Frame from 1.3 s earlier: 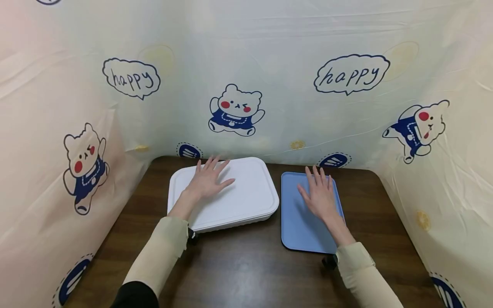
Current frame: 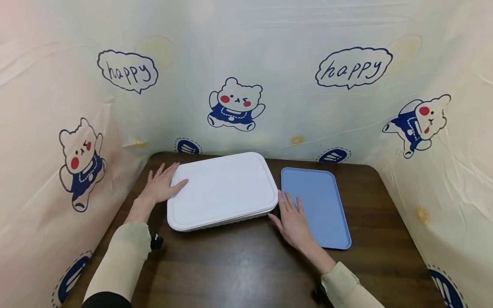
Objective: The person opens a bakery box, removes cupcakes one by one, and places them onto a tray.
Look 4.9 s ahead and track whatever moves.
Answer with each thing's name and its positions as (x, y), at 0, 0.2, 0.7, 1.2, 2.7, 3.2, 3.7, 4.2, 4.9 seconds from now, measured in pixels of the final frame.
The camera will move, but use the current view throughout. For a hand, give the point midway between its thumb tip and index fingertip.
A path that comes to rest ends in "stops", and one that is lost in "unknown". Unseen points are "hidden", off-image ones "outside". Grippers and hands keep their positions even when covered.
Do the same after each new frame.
white box lid: (223, 190) (223, 190) (223, 189) (226, 188) (230, 185) stops
white bakery box: (223, 198) (224, 198) (224, 198) (227, 196) (230, 193) (231, 194) (236, 195) stops
left hand: (175, 171) (174, 172) (176, 171) (176, 172) (183, 173) (182, 183) (185, 193) (188, 175) (195, 180)
right hand: (267, 204) (266, 202) (267, 199) (270, 193) (267, 191) (269, 181) (274, 178) (269, 195) (264, 195)

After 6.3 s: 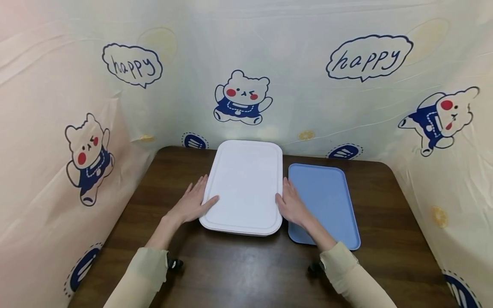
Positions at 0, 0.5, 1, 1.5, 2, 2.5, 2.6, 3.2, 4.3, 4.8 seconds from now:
white box lid: (243, 186) (243, 184) (243, 184) (240, 186) (230, 184) (219, 182) (219, 182) (220, 183) (188, 183) (175, 184)
right hand: (274, 185) (274, 184) (271, 184) (269, 186) (259, 183) (234, 184) (233, 180) (248, 180) (217, 182) (202, 186)

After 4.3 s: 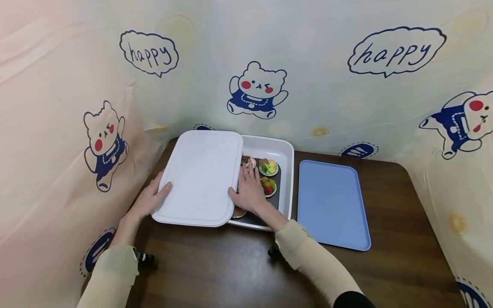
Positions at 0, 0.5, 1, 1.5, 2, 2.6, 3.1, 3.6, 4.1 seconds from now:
white box lid: (200, 175) (187, 176) (181, 179) (183, 178) (185, 179) (185, 187) stops
left hand: (159, 176) (147, 173) (141, 179) (142, 180) (142, 182) (144, 182) (150, 181) (194, 172) (221, 178)
right hand: (228, 176) (213, 178) (205, 181) (205, 182) (205, 182) (206, 182) (215, 182) (255, 171) (266, 166)

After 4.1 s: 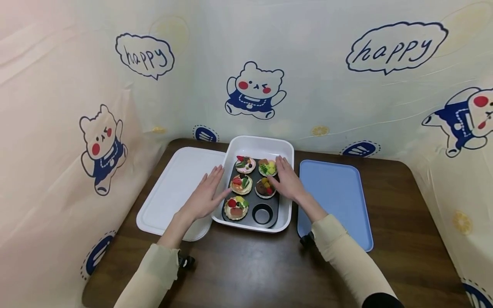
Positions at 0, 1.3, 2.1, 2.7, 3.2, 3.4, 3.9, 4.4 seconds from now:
cupcake with yellow and green topping: (267, 168) (267, 168) (267, 168) (269, 162) (269, 161) (269, 160) (272, 158) (277, 159)
left hand: (219, 179) (222, 199) stops

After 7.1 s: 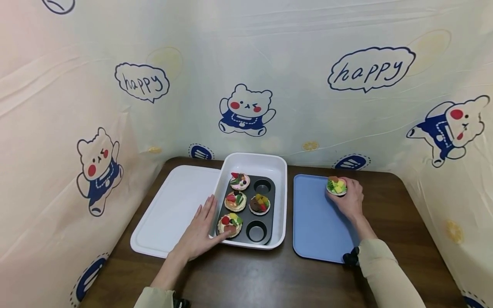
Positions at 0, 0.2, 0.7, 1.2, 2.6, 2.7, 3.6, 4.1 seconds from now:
right hand: (328, 186) (327, 187) (324, 186) (326, 187) (284, 189) (278, 191) (249, 199) (249, 204)

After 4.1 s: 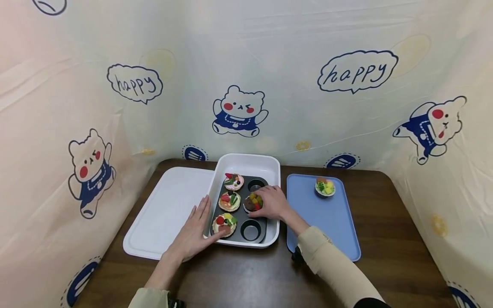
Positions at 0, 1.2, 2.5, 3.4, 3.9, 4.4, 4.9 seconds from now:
chocolate cupcake with fruit topping: (254, 202) (258, 196) (268, 185) (298, 182) (300, 185) (298, 186) (296, 186)
right hand: (243, 204) (245, 195) (255, 185) (287, 181) stops

